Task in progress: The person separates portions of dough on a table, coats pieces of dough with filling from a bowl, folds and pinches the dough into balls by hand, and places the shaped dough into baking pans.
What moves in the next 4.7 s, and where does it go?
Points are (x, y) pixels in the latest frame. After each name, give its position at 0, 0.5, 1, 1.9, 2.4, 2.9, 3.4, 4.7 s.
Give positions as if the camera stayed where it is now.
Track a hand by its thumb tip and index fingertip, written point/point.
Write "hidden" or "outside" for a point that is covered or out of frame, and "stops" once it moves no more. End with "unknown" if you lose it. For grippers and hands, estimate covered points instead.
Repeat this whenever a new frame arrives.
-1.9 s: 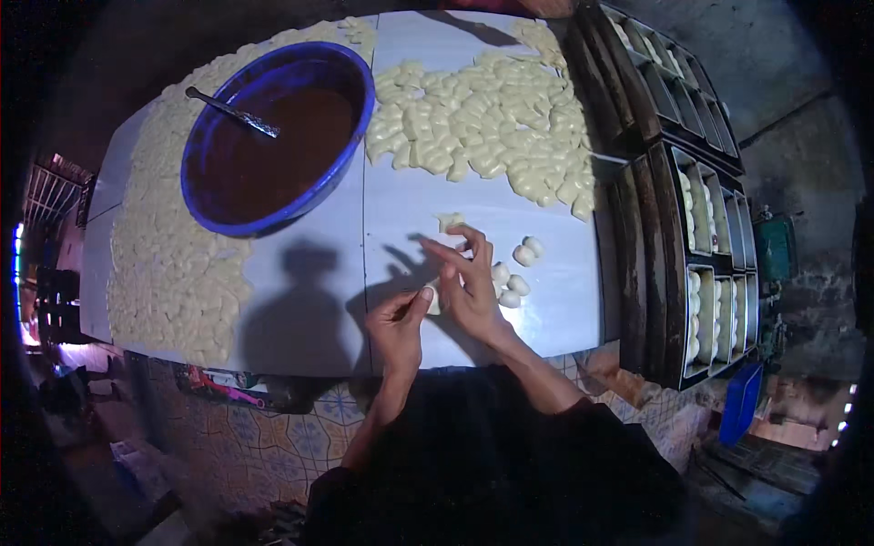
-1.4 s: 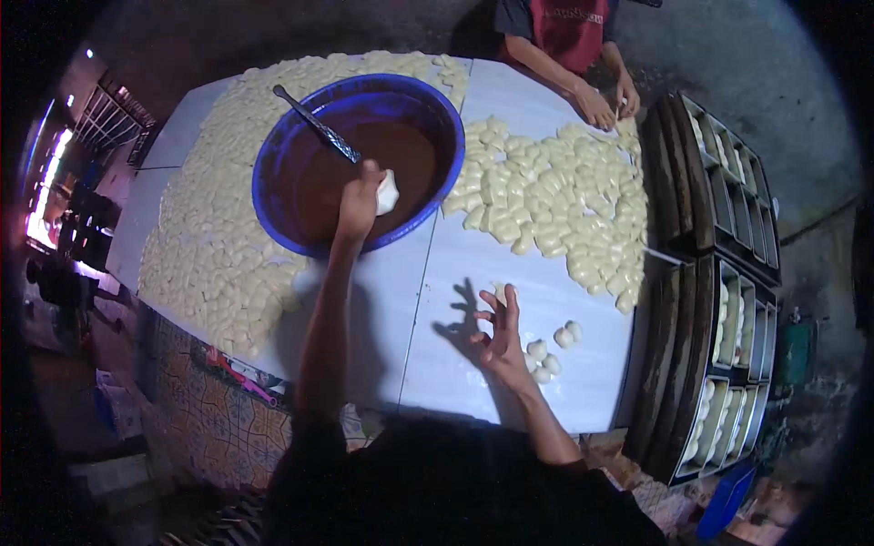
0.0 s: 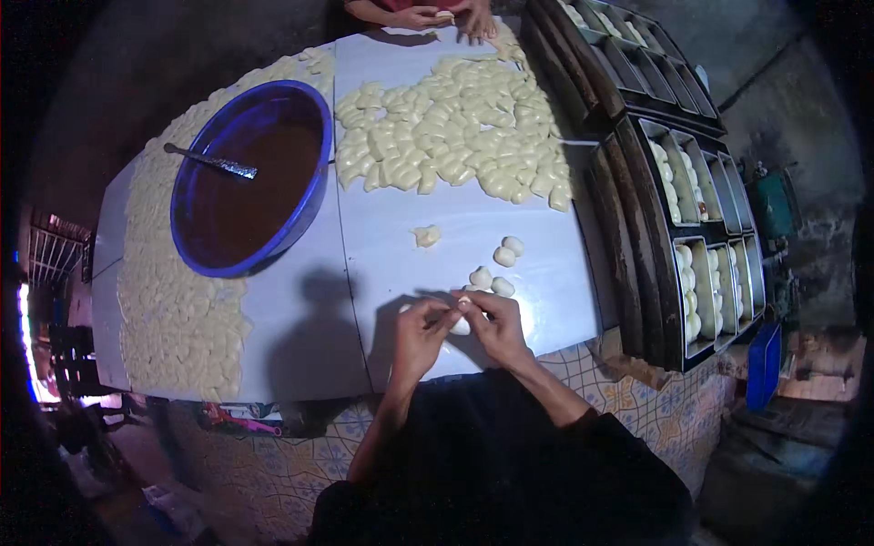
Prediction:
filled dough ball: (462, 322) (525, 271) (525, 271) (525, 271) (525, 271) (525, 271) (525, 271) hidden
filled dough ball: (427, 236) (427, 236) (413, 263) (433, 299) (409, 283) (387, 268) (435, 309) hidden
left hand: (454, 310)/(449, 304) (433, 291)/(427, 272) (404, 306)/(394, 290) (418, 311)/(420, 300) (266, 169)/(280, 181) (319, 247)/(378, 245) (432, 306)/(429, 297) (419, 305)/(420, 301)
right hand: (459, 308)/(453, 289) (532, 277)/(531, 255) (412, 268)/(410, 251) (419, 295)/(413, 281) (419, 295)/(420, 228) (410, 265)/(397, 260) (439, 297)/(434, 290) (505, 254)/(504, 242)

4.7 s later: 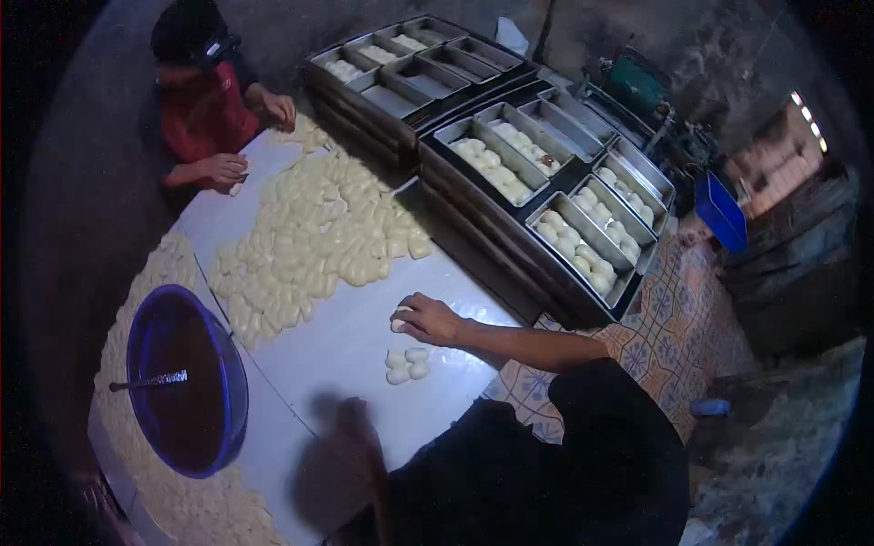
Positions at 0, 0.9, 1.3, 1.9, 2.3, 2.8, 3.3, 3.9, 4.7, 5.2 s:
pair of dough balls: (402, 322) (570, 143) (575, 143) (575, 143) hidden hidden hidden hidden hidden hidden
bunch of four dough balls: (407, 364) (407, 364) (407, 364) (399, 366) (573, 136) (541, 118) stops
pale dough piece: hidden hidden hidden hidden hidden hidden hidden (419, 245) (465, 322) (421, 337)
left hand: (366, 405)/(366, 401) (351, 404)/(353, 397) (366, 397)/(360, 397) (362, 395)/(361, 392) (352, 380)/(351, 378) (352, 381)/(350, 380) (365, 396)/(363, 392) (384, 359)/(381, 352) (437, 355)/(406, 319) (346, 411)/(331, 402)
right hand: (407, 321)/(400, 310) (558, 138)/(556, 129) (572, 195)/(563, 172) (400, 357)/(391, 354) (568, 133)/(553, 133) (543, 121)/(537, 104) (473, 289)/(469, 282) (419, 215)/(429, 217) (469, 308)/(464, 303) (415, 258)/(422, 250)

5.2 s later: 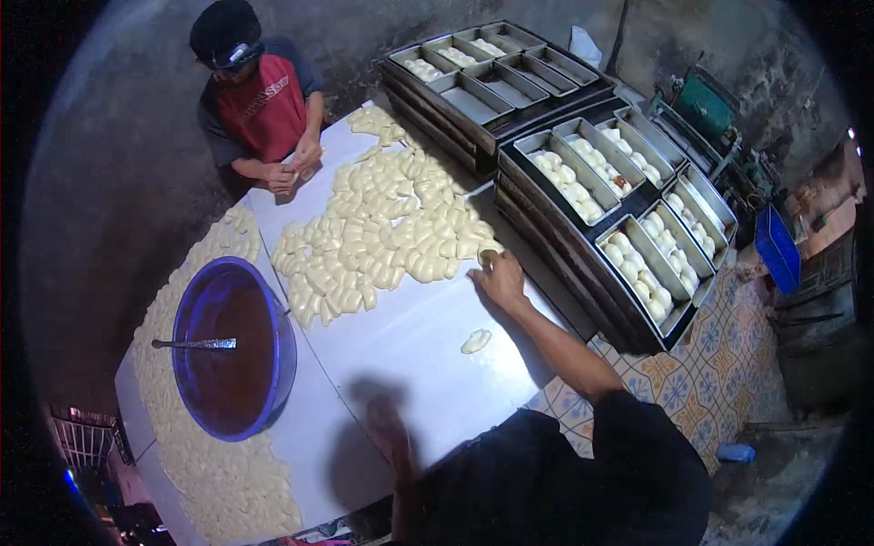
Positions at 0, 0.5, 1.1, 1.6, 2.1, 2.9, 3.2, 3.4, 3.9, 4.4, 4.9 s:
pale dough piece: (477, 341) (477, 341) (477, 341) (477, 341) (462, 356) (427, 390) (461, 357) (461, 357) (461, 357) (466, 355) (470, 353)
pale dough piece: (488, 257) (426, 399) (433, 405) stops
pale dough piece: hidden hidden (450, 307) (426, 374) stops
pale dough piece: hidden hidden (478, 235) (478, 234) (471, 359) (369, 420) (369, 420) (369, 420) (404, 406) (410, 388) (410, 388)
pale dough piece: hidden hidden hidden hidden hidden hidden hidden (432, 338) (423, 314) stops
left hand: (388, 404)/(374, 393) (411, 396)/(413, 383) (410, 400)/(403, 391) (404, 402)/(397, 391) (481, 389)/(449, 343) (453, 411)/(443, 403) (415, 443)/(403, 441) (412, 449)/(403, 446) (393, 423)/(383, 413) (371, 407)/(351, 406) (397, 392)/(386, 380)
right hand: (478, 267)/(485, 260) (441, 410)/(437, 405) (456, 310)/(460, 305) (476, 258)/(469, 238) (476, 364)/(465, 350) (430, 400)/(401, 345) (432, 304)/(425, 293) (421, 348)/(407, 330) (400, 415)/(391, 409) (443, 305)/(441, 292) (471, 345)/(462, 343)

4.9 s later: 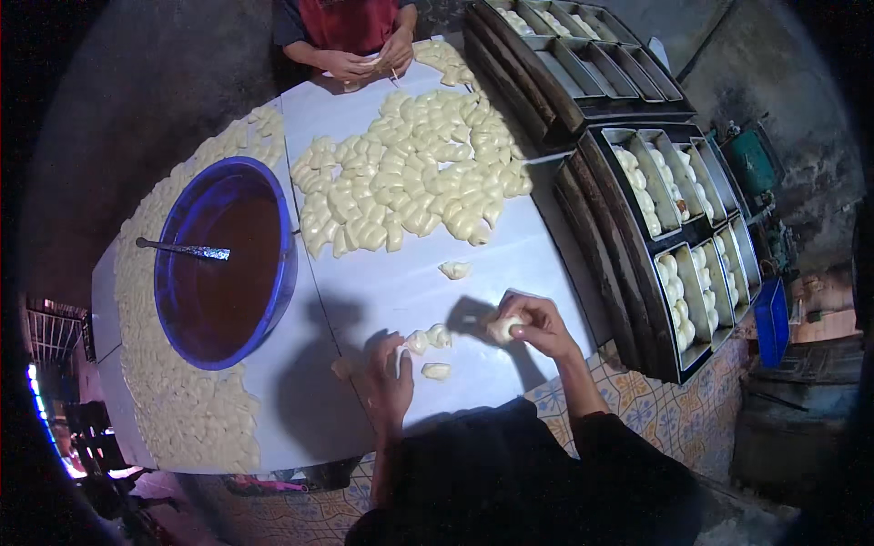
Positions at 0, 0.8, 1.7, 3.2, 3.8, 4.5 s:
left hand: (404, 348)/(396, 331) (466, 234)/(468, 215) (462, 357)/(445, 322) (437, 263)/(441, 259) (417, 294)/(416, 277) (386, 281)/(390, 269)
right hand: (508, 321)/(496, 314) (528, 284)/(528, 269) (488, 364)/(483, 345) (497, 197)/(508, 195) (531, 247)/(535, 240) (465, 254)/(463, 241)

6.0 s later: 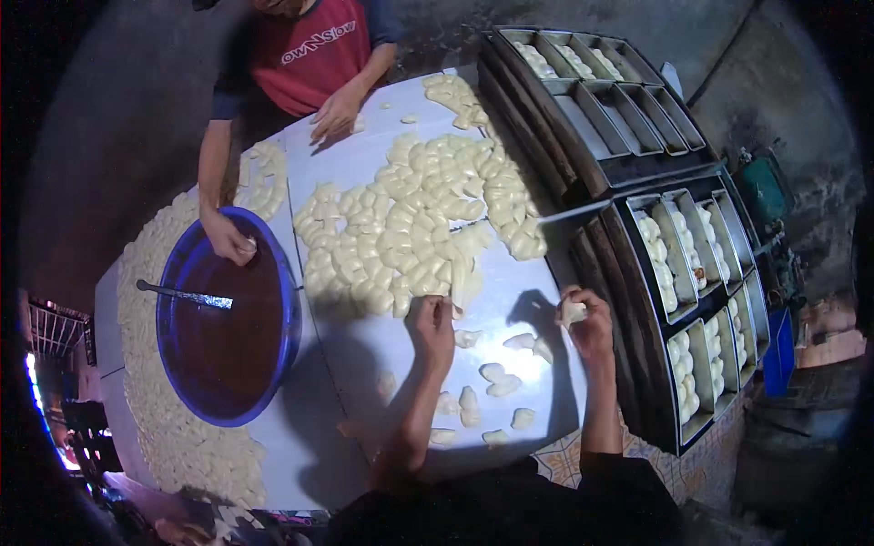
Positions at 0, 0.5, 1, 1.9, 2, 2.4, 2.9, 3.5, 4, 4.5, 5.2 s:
stretched dough piece: hidden hidden hidden (524, 293) (551, 328) (591, 405) (581, 372) stops
left hand: (448, 296)/(451, 304) (435, 296)/(436, 311) (460, 400)/(453, 403) (437, 460)/(417, 456) (453, 443)/(437, 419) (488, 354)/(497, 339) (464, 310)/(489, 291) (526, 377)/(546, 342) (466, 327)/(478, 335) (403, 427)/(382, 403) (406, 428)/(410, 412)
right hand: (569, 307)/(563, 299) (476, 325)/(476, 312) (574, 393)/(574, 384) (543, 303)/(550, 294) (561, 336)/(568, 323) (606, 392)/(597, 380) (488, 336)/(491, 322) (563, 408)/(564, 402) (563, 405)/(570, 384) (497, 338)/(491, 326) (476, 397)/(476, 386)

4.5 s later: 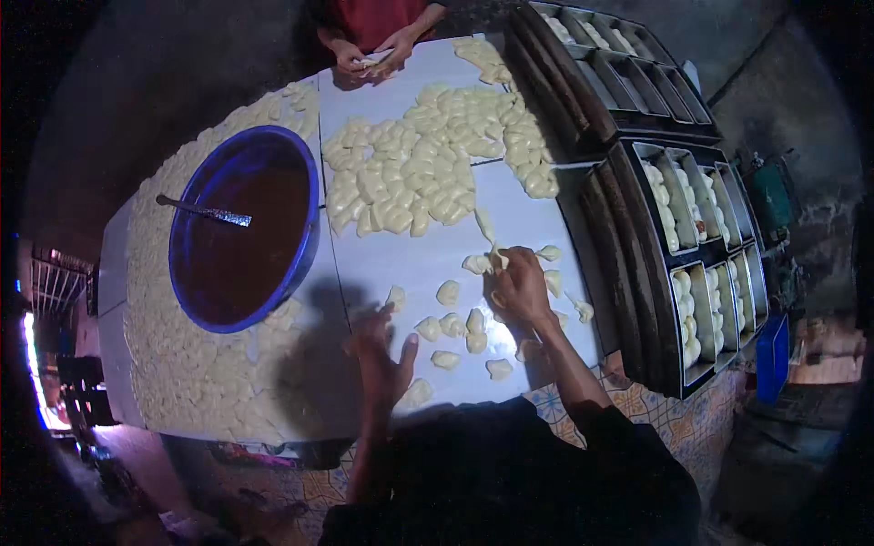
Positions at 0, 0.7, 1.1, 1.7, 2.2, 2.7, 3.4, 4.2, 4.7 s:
pale dough piece: hidden hidden hidden hidden hidden (491, 248) (556, 270) (443, 306) hidden
left hand: (408, 342)/(391, 314) (410, 350)/(415, 332) (404, 351)/(404, 339) (398, 348)/(418, 338) (386, 333)/(390, 328) (456, 238)/(455, 216) (418, 328)/(425, 333) (380, 334)/(382, 327) (438, 234)/(434, 209)
right hand: (506, 265)/(501, 254) (483, 318)/(483, 310) (451, 273)/(453, 262) (426, 388)/(417, 371) (454, 295)/(450, 293) (504, 251)/(510, 249) (560, 266)/(555, 258) (441, 303)/(443, 297) (460, 197)/(468, 189)

